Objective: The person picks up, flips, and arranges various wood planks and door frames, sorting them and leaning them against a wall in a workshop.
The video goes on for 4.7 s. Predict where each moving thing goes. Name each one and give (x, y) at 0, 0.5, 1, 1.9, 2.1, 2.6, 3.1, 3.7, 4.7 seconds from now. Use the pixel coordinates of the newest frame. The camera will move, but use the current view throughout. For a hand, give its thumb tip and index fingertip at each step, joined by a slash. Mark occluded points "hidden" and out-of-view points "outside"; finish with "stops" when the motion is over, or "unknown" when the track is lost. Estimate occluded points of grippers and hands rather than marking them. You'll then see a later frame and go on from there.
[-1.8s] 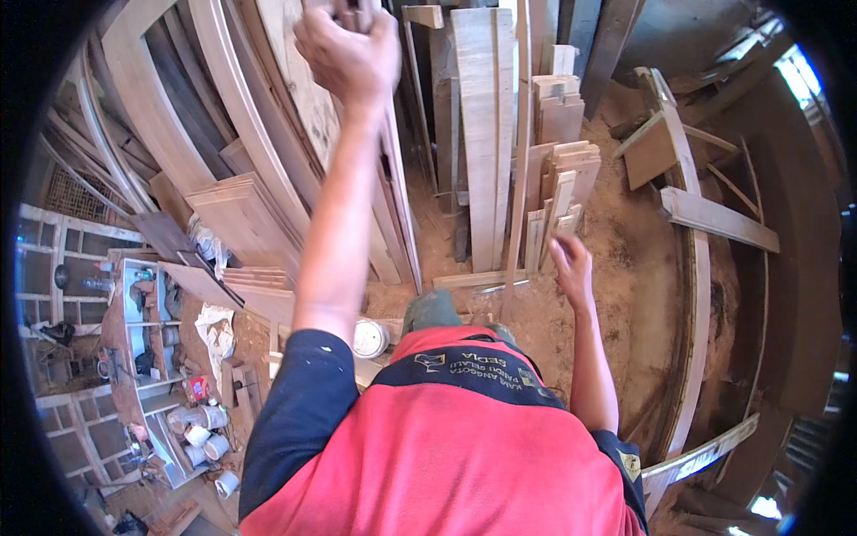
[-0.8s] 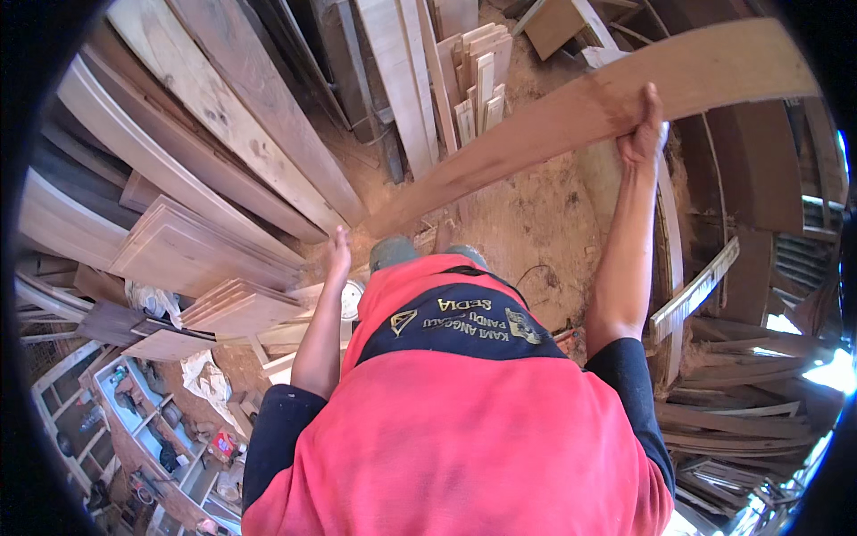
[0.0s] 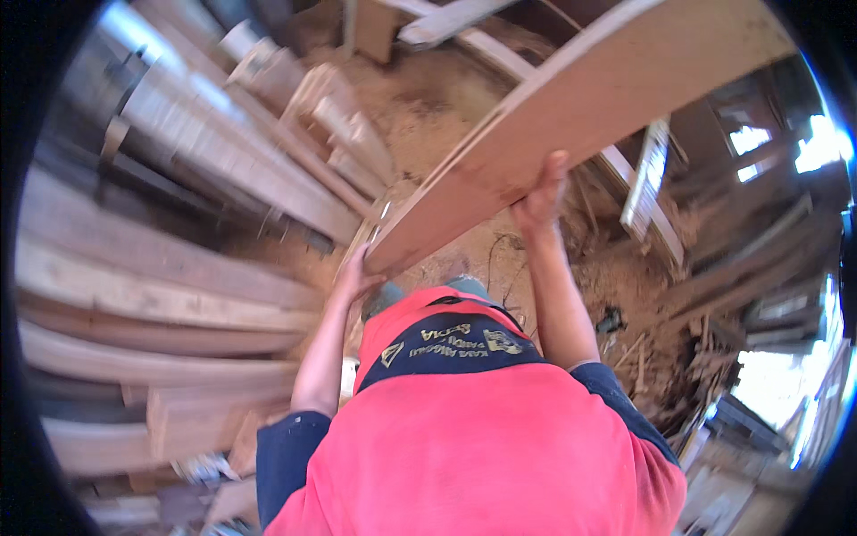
long plank with mortise slot: (516, 154) (555, 196) (587, 222) (571, 176) (553, 162) (539, 159) (539, 166) (535, 176) (528, 110)
left hand: (382, 276)/(371, 244) (452, 273)/(438, 257) (547, 223)/(547, 209) (578, 92)/(582, 81) (560, 77)/(565, 67) (539, 54)/(547, 47) (530, 59)/(536, 51) (541, 72)/(546, 67) (591, 44)/(588, 47)
right hand: (557, 155)/(537, 127) (645, 201)/(628, 182) (701, 209)/(689, 190) (667, 185)/(655, 165) (650, 176)/(636, 163) (632, 155)/(612, 140) (627, 159)/(606, 142) (606, 142)/(596, 155) (605, 149)/(611, 127)

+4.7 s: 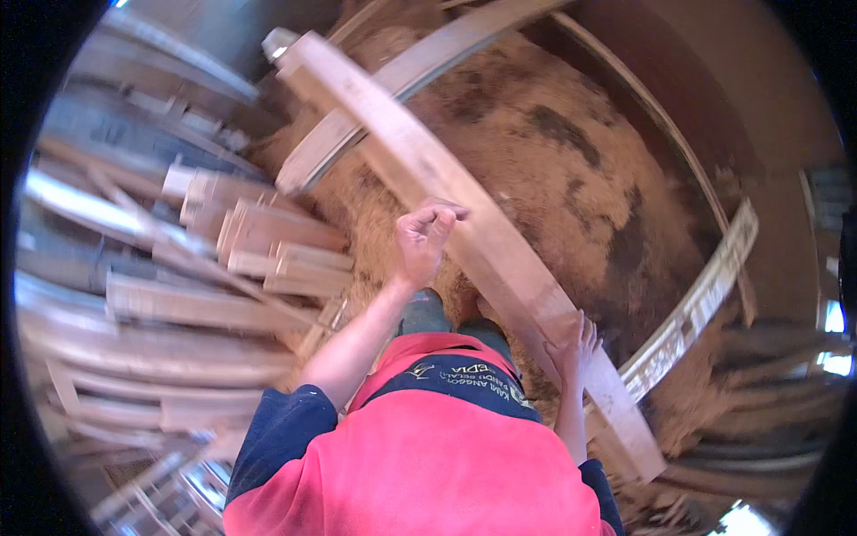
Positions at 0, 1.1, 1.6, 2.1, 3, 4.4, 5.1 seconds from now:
long plank with mortise slot: (485, 234) (277, 294) stops
left hand: (462, 215)/(466, 218) (248, 431)/(235, 424) (267, 430)/(265, 425) (188, 402)/(190, 395) (137, 365)/(144, 367) (150, 361)/(146, 369) (103, 319)/(90, 336)
right hand: (548, 347)/(580, 311) (381, 322)/(381, 309) (295, 317)/(297, 307) (336, 321)/(343, 322) (243, 368)/(246, 358) (256, 381)/(261, 374) (275, 394)/(280, 386)

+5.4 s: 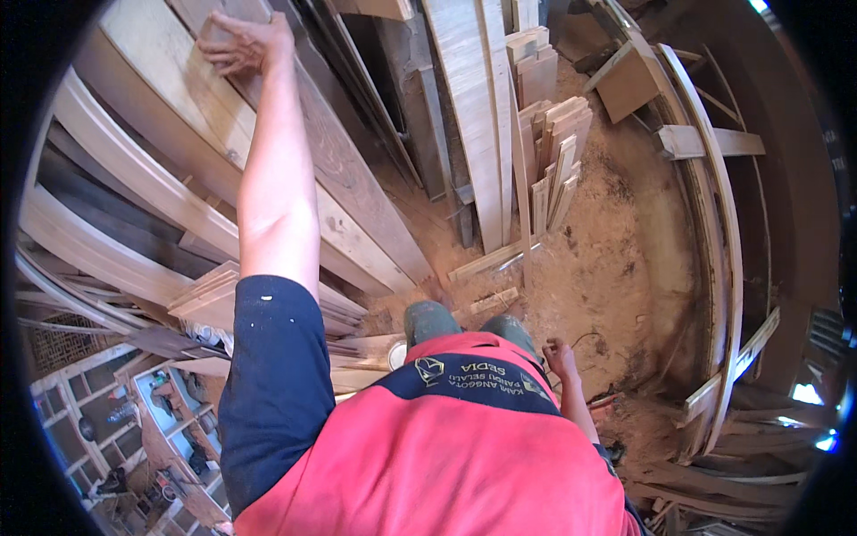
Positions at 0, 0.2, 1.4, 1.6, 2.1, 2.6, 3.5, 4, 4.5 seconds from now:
dark brown grained plank: (319, 134) (299, 110) (182, 248) (201, 245) (279, 287) (254, 94) outside outside outside
left hand: (279, 9)/(211, 20) (271, 18)/(209, 21) (152, 307)/(156, 253) (167, 298)/(160, 242) (129, 438)/(81, 287) (192, 191)/(187, 127) (206, 56)/(167, 55) (215, 61)/(173, 60) (223, 52)/(180, 49)
right hand: (544, 346)/(550, 339) (544, 353)/(550, 347) (284, 272)/(294, 244) (294, 266)/(310, 239) (319, 326)/(331, 230) (384, 181)/(392, 137) outside/(360, 3) (339, 1)/(342, 12) (334, 8)/outside

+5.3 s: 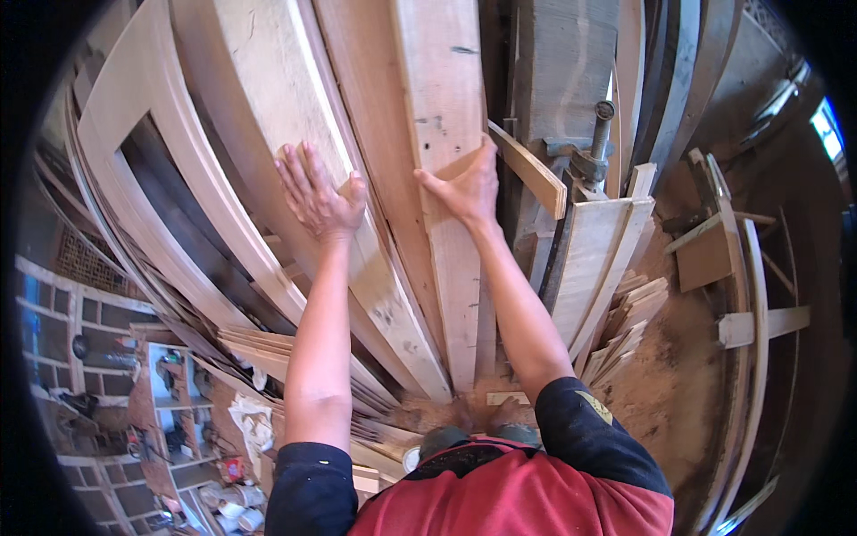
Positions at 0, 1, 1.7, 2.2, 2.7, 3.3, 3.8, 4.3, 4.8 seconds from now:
light pinkish plank with dark knots: (449, 134) (477, 211) (469, 210) (471, 223) (474, 187) (472, 158) (472, 158) (472, 158) hidden
smooth reddish-tan plank: (379, 134) (379, 134) (379, 134) (379, 134) (379, 134) (399, 155) (409, 157) (441, 186) (482, 260)
left hand: (357, 170)/(305, 143) (356, 170)/(302, 138) (355, 170)/(305, 139) (360, 168)/(307, 138) (363, 168)/(314, 137) (358, 167)/(309, 137) (359, 169)/(309, 141) (347, 166)/(298, 142) (336, 186)/(301, 164)
right hand: (422, 174)/(486, 135) (530, 107)/(528, 131) (502, 96)/(506, 111) (491, 98)/(499, 104) (488, 108)/(498, 113) (370, 136)/(438, 86) (369, 146)/(428, 100) (404, 164)/(451, 146) (452, 91)/(478, 102)

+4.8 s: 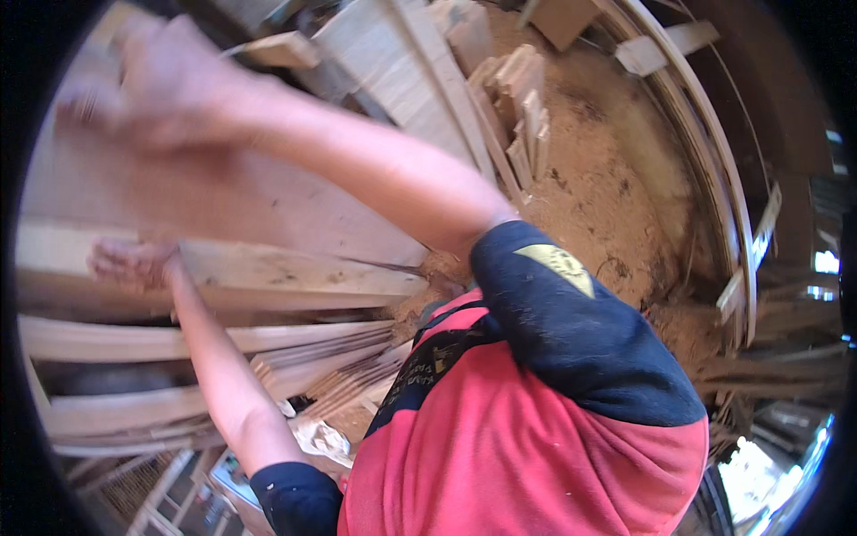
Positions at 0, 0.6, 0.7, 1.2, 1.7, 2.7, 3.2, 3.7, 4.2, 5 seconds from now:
smooth reddish-tan plank: (214, 188) (192, 210) (196, 198) (221, 135) (239, 137) (232, 148) stops
pinkish-brown plank with small spots: hidden hidden hidden (169, 209) (169, 209) (169, 209) (109, 168) (127, 203) (52, 349) (273, 322)
left hand: (143, 240)/(118, 253) (146, 204)/(97, 238) (145, 205)/(97, 239) (144, 207)/(98, 236) (144, 205)/(99, 235) (140, 205)/(93, 236) (144, 216)/(102, 236) (144, 228)/(111, 240) (133, 235)/(101, 252) (136, 224)/(101, 242)

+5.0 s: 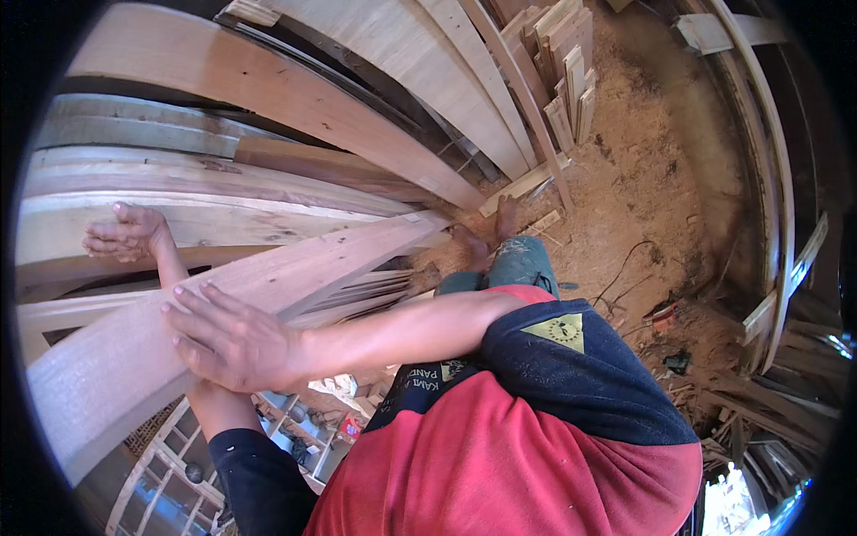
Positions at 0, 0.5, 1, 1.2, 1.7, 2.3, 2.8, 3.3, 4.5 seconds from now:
pinkish-brown plank with small spots: (228, 301) (147, 417) (150, 407) (153, 356) (182, 145) (114, 95) stops
pale cream plank with dark marks: (181, 225) (181, 225) (181, 225) (181, 225) (181, 225) (181, 225) (85, 242) (79, 333) (82, 276)
left hand: (122, 199)/(93, 221) (123, 188)/(91, 219) (128, 184)/(92, 212) (124, 184)/(91, 214) (121, 192)/(90, 215) (125, 190)/(89, 221) (134, 200)/(90, 255) (127, 282)/(94, 343) (127, 227)/(97, 229)
right hand: (205, 369)/(181, 340) (77, 418)/(73, 306) unknown

